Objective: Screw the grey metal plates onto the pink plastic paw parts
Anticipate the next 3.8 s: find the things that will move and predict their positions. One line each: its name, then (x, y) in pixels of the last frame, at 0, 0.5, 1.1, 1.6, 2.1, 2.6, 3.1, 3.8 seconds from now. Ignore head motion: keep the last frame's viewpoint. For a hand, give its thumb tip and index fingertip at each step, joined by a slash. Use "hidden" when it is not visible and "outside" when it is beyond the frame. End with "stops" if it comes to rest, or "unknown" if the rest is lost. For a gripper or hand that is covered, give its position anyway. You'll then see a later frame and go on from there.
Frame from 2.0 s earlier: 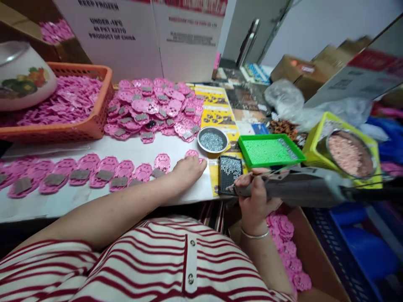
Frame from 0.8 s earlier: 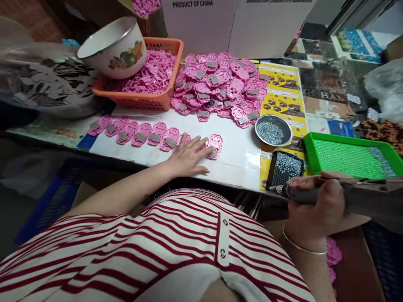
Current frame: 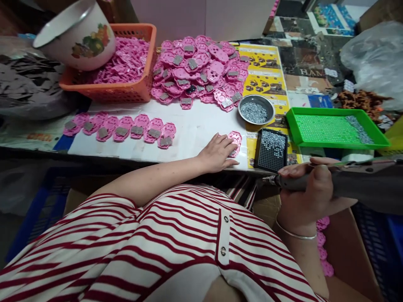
grey electric screwdriver: (340, 182) (352, 184) (331, 173) (324, 173) (324, 173) (333, 174) (336, 172) (353, 164)
pink paw part with grey plate: (234, 143) (239, 148) (238, 148) (238, 148) (238, 148) (237, 148) (237, 149) (242, 156)
left hand: (236, 163)/(236, 146) (232, 158)/(240, 146) (225, 157)/(230, 149) (217, 157)/(219, 151) (218, 153)/(223, 145) (234, 155)/(235, 153) (238, 151)/(236, 149) (240, 161)/(238, 159)
right hand: (313, 166)/(314, 161) (326, 165)/(324, 163) (331, 155)/(325, 153) (334, 157)/(324, 154) (329, 157)/(323, 154) (333, 161)/(328, 153) (333, 157)/(320, 158) (335, 152)/(329, 142)

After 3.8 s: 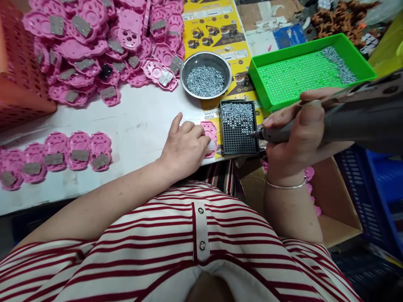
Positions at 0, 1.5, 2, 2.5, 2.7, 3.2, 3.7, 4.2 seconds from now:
grey electric screwdriver: (337, 124) (293, 132) (284, 121) (275, 110) (272, 106) (268, 89) (315, 114) (323, 108)
right hand: (309, 112)/(302, 93) (268, 130)/(254, 102) unknown

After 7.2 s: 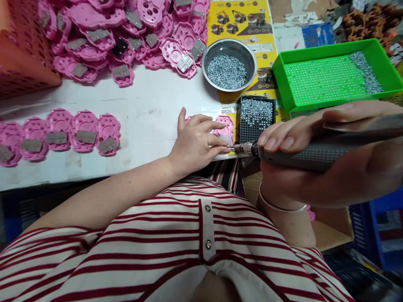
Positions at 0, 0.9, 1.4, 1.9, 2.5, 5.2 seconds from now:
grey electric screwdriver: (327, 151) (320, 141) (316, 133) (319, 129) (319, 138) hidden
left hand: (230, 146)/(228, 146) (225, 148)/(224, 148) (225, 147)/(226, 148) (226, 146)/(225, 148) (226, 146)/(223, 148) (223, 146)/(230, 127)
right hand: (339, 120)/(281, 135) (295, 124)/(290, 107) (282, 124)/(275, 103) (269, 123)/(254, 104) (292, 136)/(272, 108) unknown

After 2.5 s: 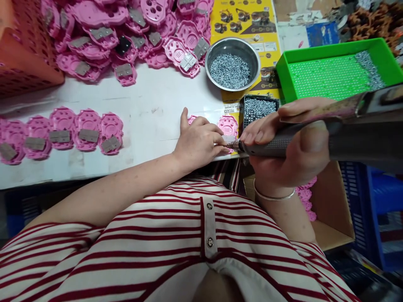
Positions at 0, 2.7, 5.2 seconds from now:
left hand: (228, 145)/(225, 148) (226, 146)/(232, 127) (228, 150)/(227, 138)

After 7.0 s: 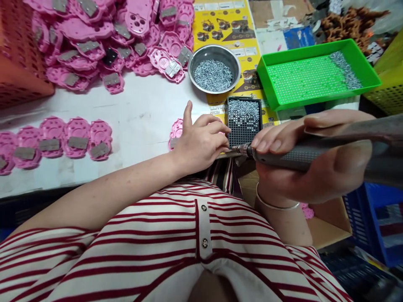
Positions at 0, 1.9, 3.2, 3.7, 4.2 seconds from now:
grey electric screwdriver: (331, 151) (281, 120) (277, 84) (280, 104) (285, 140)
left hand: (226, 143)/(226, 147) (211, 149)/(207, 155) (209, 145)/(211, 150) (208, 143)/(209, 147) (211, 151)/(208, 152)
right hand: (338, 145)/(316, 122) (274, 86)/(255, 94) (216, 97)/(210, 95) unknown

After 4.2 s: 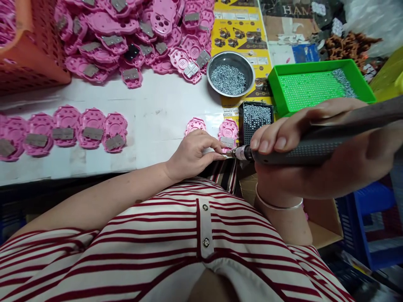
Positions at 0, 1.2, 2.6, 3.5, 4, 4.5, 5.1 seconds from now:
grey electric screwdriver: (324, 143) (281, 125) (270, 105) (284, 94) (377, 170) outside outside
pink paw part with grey plate: (195, 130) (202, 133) (204, 133) (206, 133) (193, 131) stops
black perforated screw tray: (257, 126) (257, 126) (257, 126) (257, 126) (257, 126) (257, 126) (258, 136)
left hand: (224, 151)/(221, 152) (202, 140)/(204, 136) (203, 138)/(202, 136) (204, 140)/(200, 139) (230, 146)/(232, 136) (255, 164)/(247, 149) (257, 145)/(260, 129)

